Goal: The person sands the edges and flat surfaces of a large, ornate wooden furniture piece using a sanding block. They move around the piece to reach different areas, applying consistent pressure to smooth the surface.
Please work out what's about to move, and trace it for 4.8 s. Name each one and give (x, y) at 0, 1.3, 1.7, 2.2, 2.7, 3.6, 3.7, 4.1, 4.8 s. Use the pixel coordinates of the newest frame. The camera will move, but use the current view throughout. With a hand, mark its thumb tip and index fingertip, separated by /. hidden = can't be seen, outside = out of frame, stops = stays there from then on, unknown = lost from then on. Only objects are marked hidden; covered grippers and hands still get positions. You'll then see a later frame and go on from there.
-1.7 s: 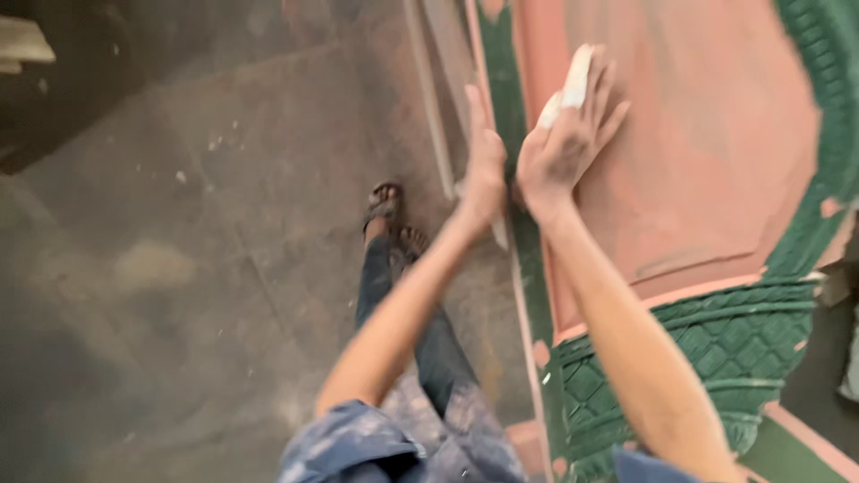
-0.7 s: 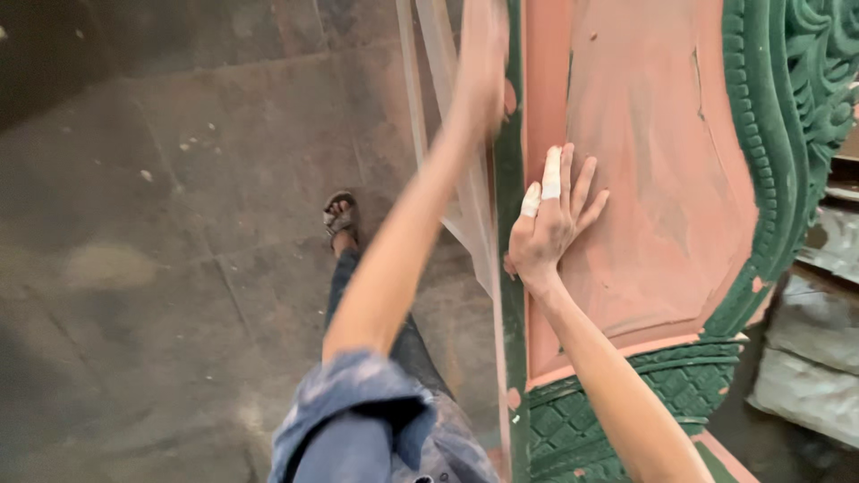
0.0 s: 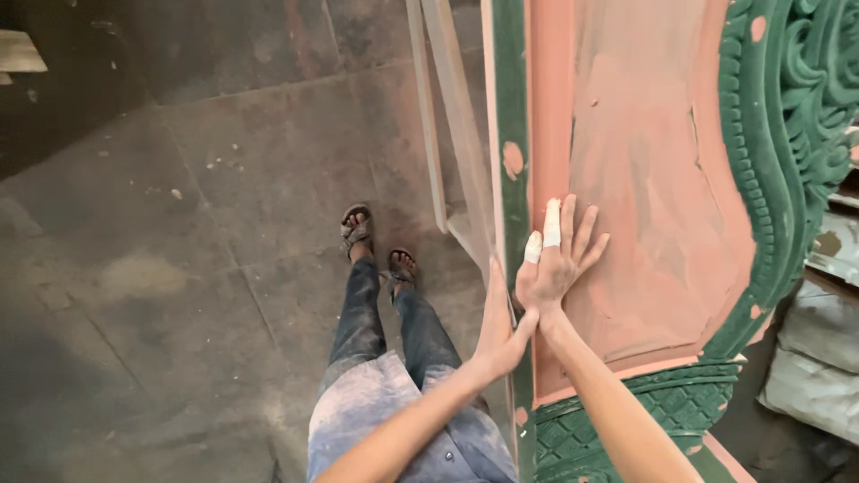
left hand: (542, 278)/(500, 214) outside outside outside outside outside outside outside (501, 20)/outside
right hand: (536, 235)/(555, 202) (529, 234)/(548, 203) (514, 104)/(535, 54) outside outside outside outside outside outside

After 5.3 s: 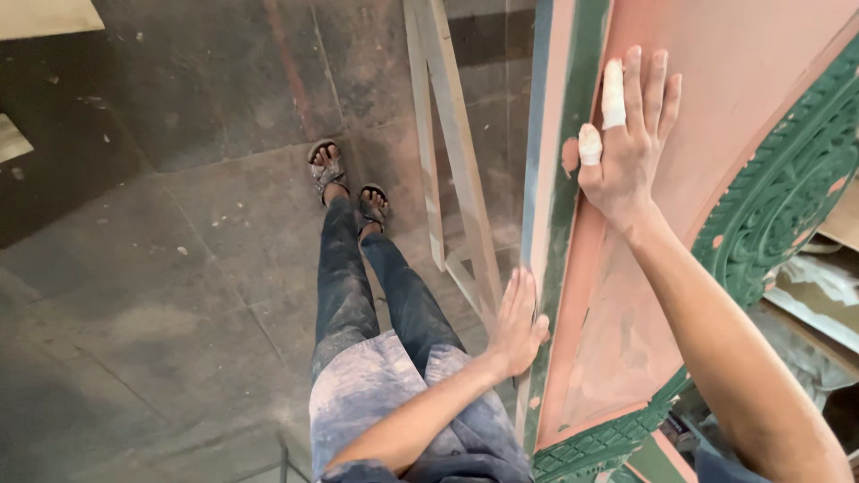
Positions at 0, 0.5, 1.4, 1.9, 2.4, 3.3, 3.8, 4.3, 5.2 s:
left hand: (551, 308)/(530, 260) (572, 190)/(546, 130) outside outside outside outside outside outside unknown
right hand: (589, 125)/(616, 65) (591, 124)/(620, 63) (593, 122)/(623, 63) (633, 40)/outside unknown

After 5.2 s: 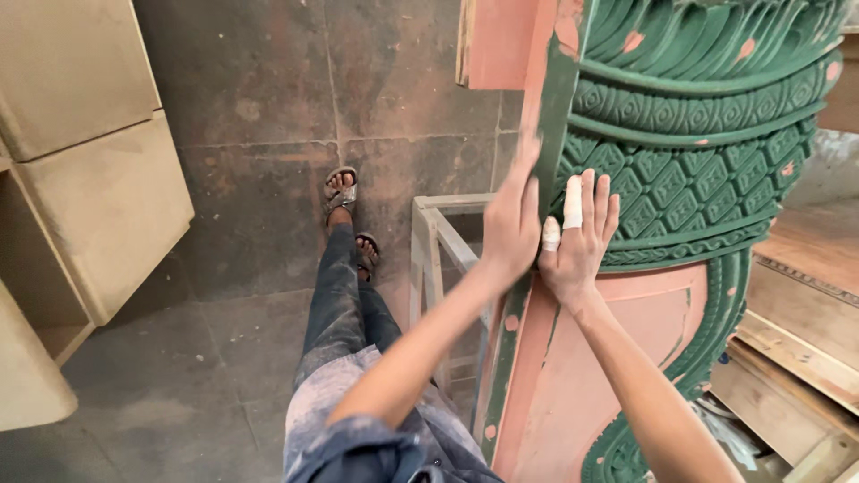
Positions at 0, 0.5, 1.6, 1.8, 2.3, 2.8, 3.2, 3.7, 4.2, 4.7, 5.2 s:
left hand: (532, 176)/(534, 131) (556, 5)/outside (558, 10)/outside (550, 51)/outside (558, 44)/outside (562, 13)/outside outside (571, 24)/outside (532, 173)/(530, 132) (495, 149)/(513, 89) (526, 98)/(543, 30)
right hand: (552, 219)/(577, 179) (557, 195)/(580, 152) (569, 155)/(598, 111) (567, 156)/(595, 113) (563, 161)/(596, 116) (565, 162)/(597, 119) (564, 165)/(598, 122) (565, 168)/(599, 124) (566, 173)/(598, 127) stops

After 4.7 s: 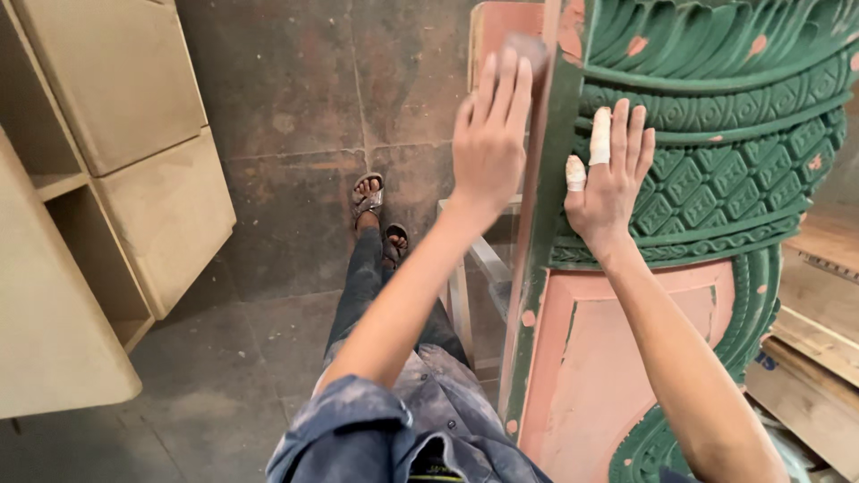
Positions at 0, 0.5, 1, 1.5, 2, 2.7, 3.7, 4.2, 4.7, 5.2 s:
small gray sanding block: (525, 56) (517, 52) (515, 40) outside (507, 59) (487, 70) (498, 25) (481, 63) (481, 25) outside
left hand: (504, 137)/(517, 77) (532, 86)/(544, 19) (521, 100)/(544, 30) (515, 85)/(535, 8) (512, 93)/(534, 15) (489, 120)/(504, 42) (507, 108)/(513, 32) (504, 133)/(496, 35) (519, 130)/(491, 25) (492, 112)/(509, 23)
right hand: (573, 159)/(605, 112) (572, 159)/(603, 114) (569, 163)/(600, 119) (570, 160)/(601, 113) (567, 127)/(606, 83) (568, 135)/(605, 93) stops

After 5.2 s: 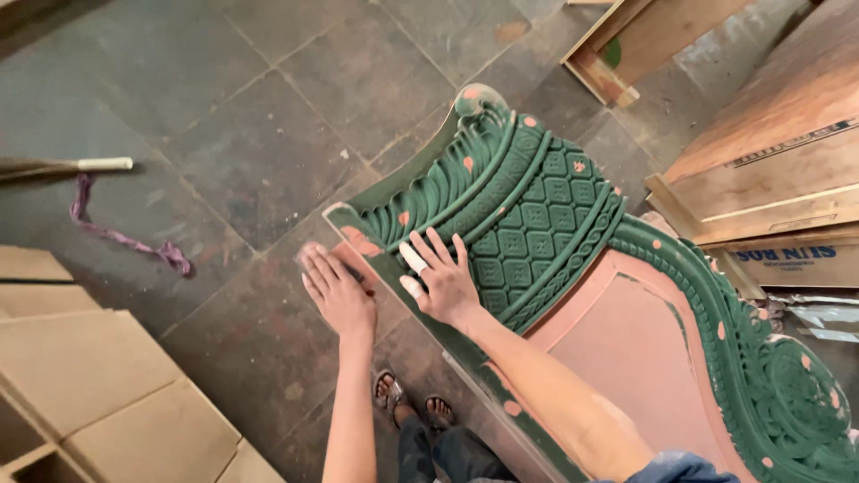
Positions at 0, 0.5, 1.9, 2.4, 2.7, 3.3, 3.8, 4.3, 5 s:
small gray sanding block: (310, 258) (347, 271) (393, 341) outside outside (336, 429) (383, 190) (414, 177) (415, 184)
left hand: (369, 297)/(327, 260) (377, 301)/(346, 261) (395, 346)/(382, 318) outside outside (351, 433)/(337, 404) (382, 196)/(384, 157) (414, 187)/(416, 162) (417, 194)/(411, 173)
right hand: (406, 279)/(405, 247) (404, 277)/(402, 244) (405, 280)/(402, 246) (482, 433)/(495, 393) outside/(598, 475) outside/(626, 480) (496, 330)/(538, 327) (500, 336)/(541, 332) (496, 339)/(541, 341)

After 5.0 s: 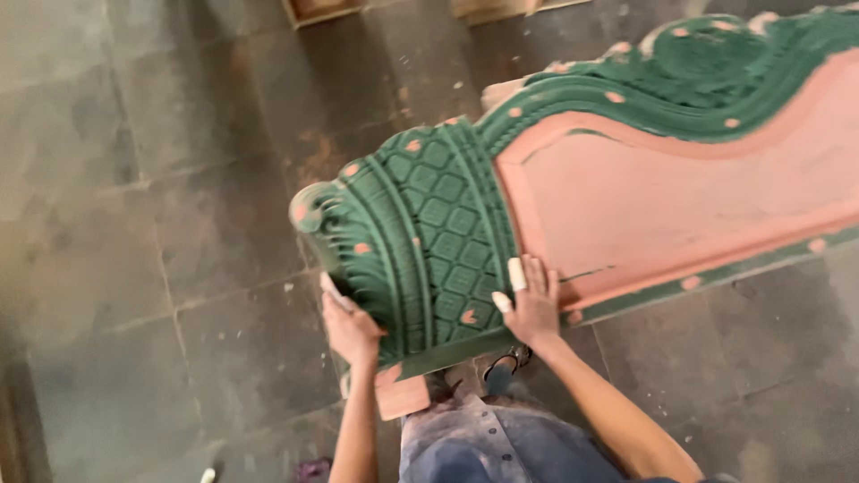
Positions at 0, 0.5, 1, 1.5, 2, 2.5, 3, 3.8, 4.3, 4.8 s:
small gray sanding block: (336, 293) (462, 298) (530, 307) (625, 270) (714, 265) (792, 254) outside outside outside outside
left hand: (345, 296)/(324, 289) (472, 320)/(453, 292) (539, 319)/(523, 290) (631, 296)/(635, 264) (717, 294)/(726, 264) (795, 275)/(804, 245) outside outside outside outside
right hand: (497, 293)/(517, 257) (552, 325)/(555, 290) (595, 302)/(610, 264) (680, 307)/(705, 281) (805, 322)/(836, 313) outside outside outside outside outside

